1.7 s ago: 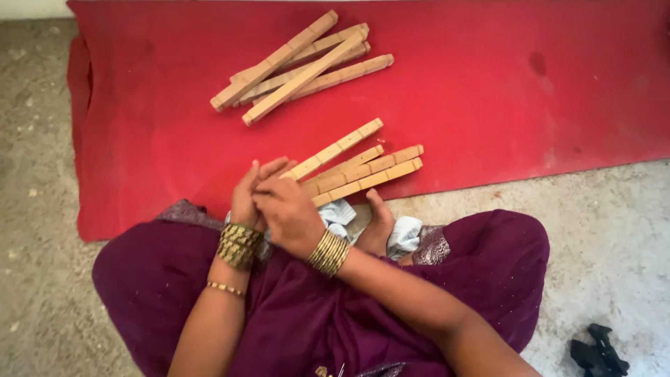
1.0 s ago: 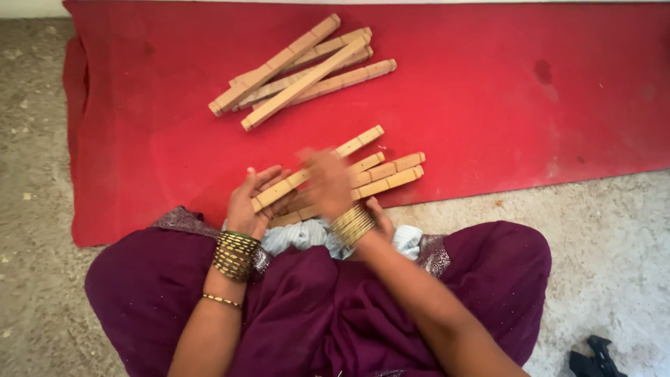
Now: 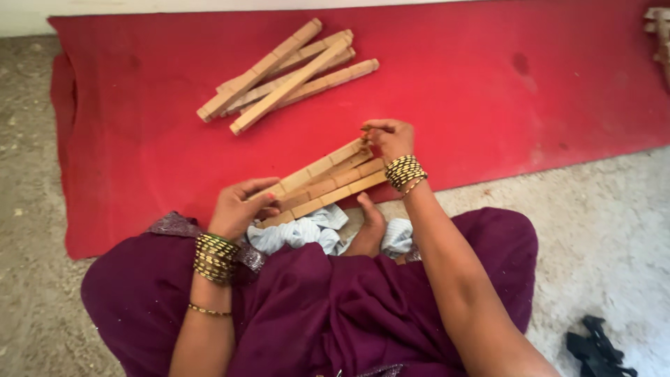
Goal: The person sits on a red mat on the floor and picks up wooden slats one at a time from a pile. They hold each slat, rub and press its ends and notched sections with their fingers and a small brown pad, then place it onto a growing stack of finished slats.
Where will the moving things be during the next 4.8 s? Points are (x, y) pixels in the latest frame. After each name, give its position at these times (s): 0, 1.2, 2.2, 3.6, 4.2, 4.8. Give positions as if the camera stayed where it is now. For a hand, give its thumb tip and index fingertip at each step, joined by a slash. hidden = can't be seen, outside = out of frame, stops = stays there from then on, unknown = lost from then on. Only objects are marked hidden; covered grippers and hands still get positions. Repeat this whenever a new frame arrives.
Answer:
notched wooden slat: (308, 173) (313, 164) (312, 149) (329, 143) (332, 158) (315, 167)
small brown pad: (366, 136) (335, 155) hidden hidden (411, 122) (380, 144)
left hand: (271, 193)/(278, 182) (249, 169)/(274, 170) (249, 163)/(273, 161) (247, 162)/(275, 159) (258, 172)/(278, 166) (276, 183)/(286, 170)
right hand: (371, 129)/(365, 124) (337, 154)/(327, 148) (271, 194)/(262, 187) (342, 139)/(336, 130) (416, 115)/(414, 106) (387, 135)/(380, 130)

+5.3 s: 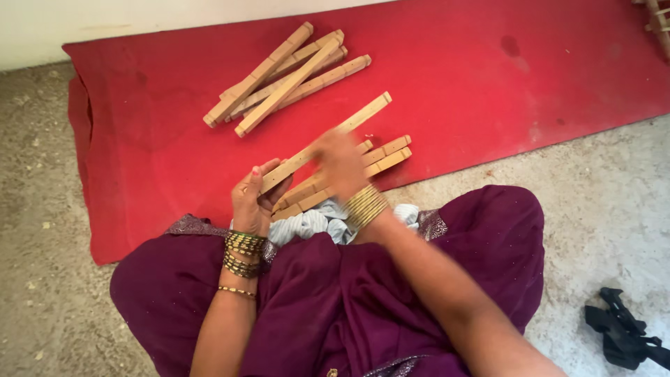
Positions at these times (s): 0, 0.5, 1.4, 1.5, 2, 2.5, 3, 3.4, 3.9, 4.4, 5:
notched wooden slat: (325, 141) (328, 151) (312, 154) (314, 154) (316, 154) (314, 155) (319, 155) (321, 156) (315, 143) (325, 143) (277, 97)
small brown pad: hidden hidden hidden hidden hidden (352, 130) (362, 126) (370, 123) hidden hidden (374, 150)
left hand: (254, 168)/(276, 164) (258, 170)/(283, 166) (248, 171)/(258, 162) (250, 170)/(262, 162) (257, 171)/(276, 171) (287, 194)/(284, 164) (290, 197)/(290, 171) (298, 198)/(296, 167) (259, 176)/(279, 170) (265, 172)/(288, 170) (221, 128)/(242, 128)
right hand: (322, 161)/(316, 155) (288, 186)/(280, 173) (279, 195)/(271, 184) (294, 187)/(291, 176) (323, 149)/(320, 145) (355, 130)/(347, 127) (293, 196)/(286, 190) (373, 119)/(366, 118) (300, 179)/(292, 173) (321, 160)/(314, 155) (381, 148)/(377, 141)

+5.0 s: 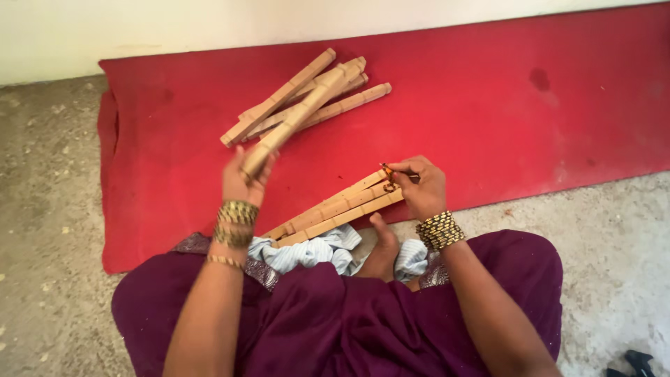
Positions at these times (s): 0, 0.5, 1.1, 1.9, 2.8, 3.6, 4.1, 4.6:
notched wooden slat: (295, 118) (284, 107) stops
notched wooden slat: (338, 207) (338, 207) (356, 196) (344, 182) (351, 185) (353, 173) (345, 178) (349, 165)
small brown pad: (388, 177) (404, 157) (432, 142) (425, 149) (369, 172) (392, 149) (407, 135) hidden
left hand: (238, 145)/(259, 146) (207, 134)/(212, 140) (303, 238)/(297, 209) (280, 191)/(288, 198) (291, 192)/(313, 190) (273, 200)/(307, 193) (277, 200)/(302, 194) (270, 197)/(298, 193)
right hand: (396, 175)/(392, 168) (412, 157)/(411, 149) (441, 141)/(443, 133) (434, 145)/(436, 138) (375, 164)/(369, 158) (336, 193)/(327, 182) (406, 130)/(403, 127) (322, 191)/(315, 187)

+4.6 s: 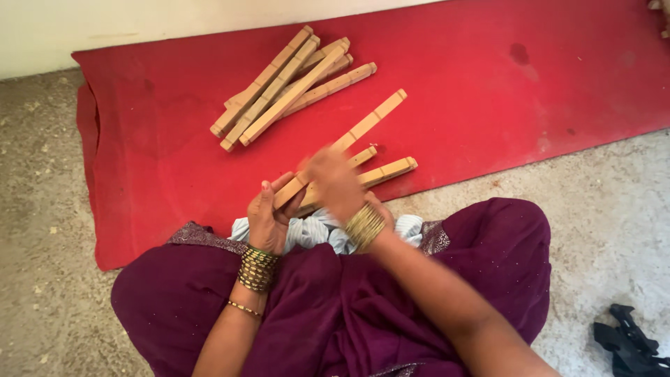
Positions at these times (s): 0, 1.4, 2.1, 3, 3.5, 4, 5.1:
notched wooden slat: (340, 147) (326, 160) (324, 163) (325, 165) (319, 168) (321, 169) (323, 171)
small brown pad: hidden hidden (354, 149) (366, 140) (373, 135) hidden hidden
left hand: (262, 184)/(290, 179) (261, 176)/(278, 166) (261, 180)/(287, 180) (263, 179)/(284, 182) (259, 181)/(276, 181) (256, 185)/(277, 184) (258, 182)/(284, 180)
right hand: (314, 175)/(307, 172) (285, 198)/(263, 179) (354, 148)/(350, 145) (298, 197)/(292, 187) (375, 129)/(376, 128) (303, 182)/(296, 169) (321, 167)/(321, 168)

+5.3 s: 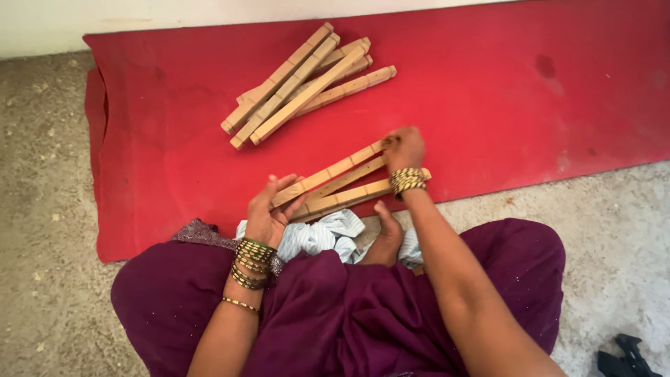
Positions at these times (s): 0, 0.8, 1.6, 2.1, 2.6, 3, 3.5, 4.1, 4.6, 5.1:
notched wooden slat: (334, 171) (332, 173) (331, 168) (351, 160) (344, 137) (349, 152) (347, 154) (335, 148) (343, 157) (345, 162)
small brown pad: (389, 141) (384, 144) (400, 125) (412, 120) (425, 116) (421, 111) (416, 106) (416, 109) (416, 111) hidden
left hand: (268, 178)/(293, 180) (277, 187)/(295, 187) (290, 212)/(298, 177) (308, 202)/(311, 180) (283, 190)/(292, 164) (282, 186)/(305, 173) (267, 184)/(299, 173) (257, 183)/(288, 174) (270, 180)/(296, 180) (263, 180)/(295, 178)
right hand: (393, 134)/(391, 137) (388, 139)/(387, 138) (406, 123)/(398, 121) (295, 224)/(282, 215) (429, 114)/(429, 103) (327, 167)/(319, 155) (419, 104)/(416, 97) (361, 136)/(354, 127) (421, 113)/(421, 104) (330, 175)/(323, 167)

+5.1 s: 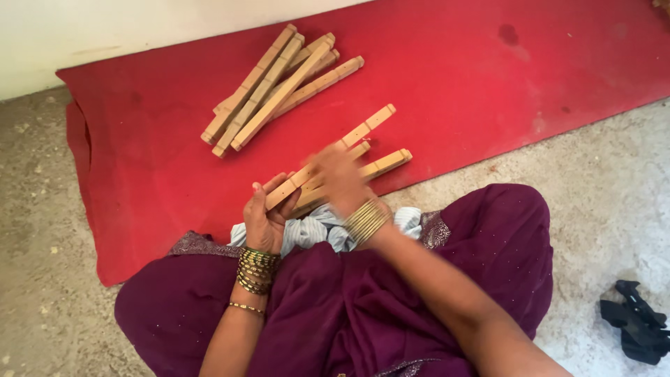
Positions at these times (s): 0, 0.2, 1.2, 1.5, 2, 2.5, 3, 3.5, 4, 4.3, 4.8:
notched wooden slat: (330, 156) (325, 158) (334, 163) (325, 147) (338, 162) (326, 147) (320, 173) (335, 161) (337, 146) (336, 152) (337, 153)
small brown pad: hidden hidden (396, 109) (395, 110) (394, 111) (382, 127) (372, 140) (373, 133) (374, 124) (369, 128) (361, 134)
left hand: (252, 185)/(283, 178) (249, 188)/(280, 181) (257, 198)/(286, 190) (255, 196)/(281, 184) (267, 195)/(293, 188) (261, 195)/(286, 182) (293, 200)/(293, 183) (285, 192)/(293, 181) (272, 187)/(292, 178) (271, 183)/(292, 175) (274, 188)/(291, 182)
right hand: (317, 170)/(309, 164) (283, 205)/(275, 195) (398, 112)/(392, 101) (308, 188)/(296, 183) (400, 105)/(398, 96) (306, 198)/(293, 184) (378, 135)/(378, 129) (301, 190)/(293, 182) (375, 128)/(368, 119) (297, 214)/(283, 206) (365, 130)/(361, 125)

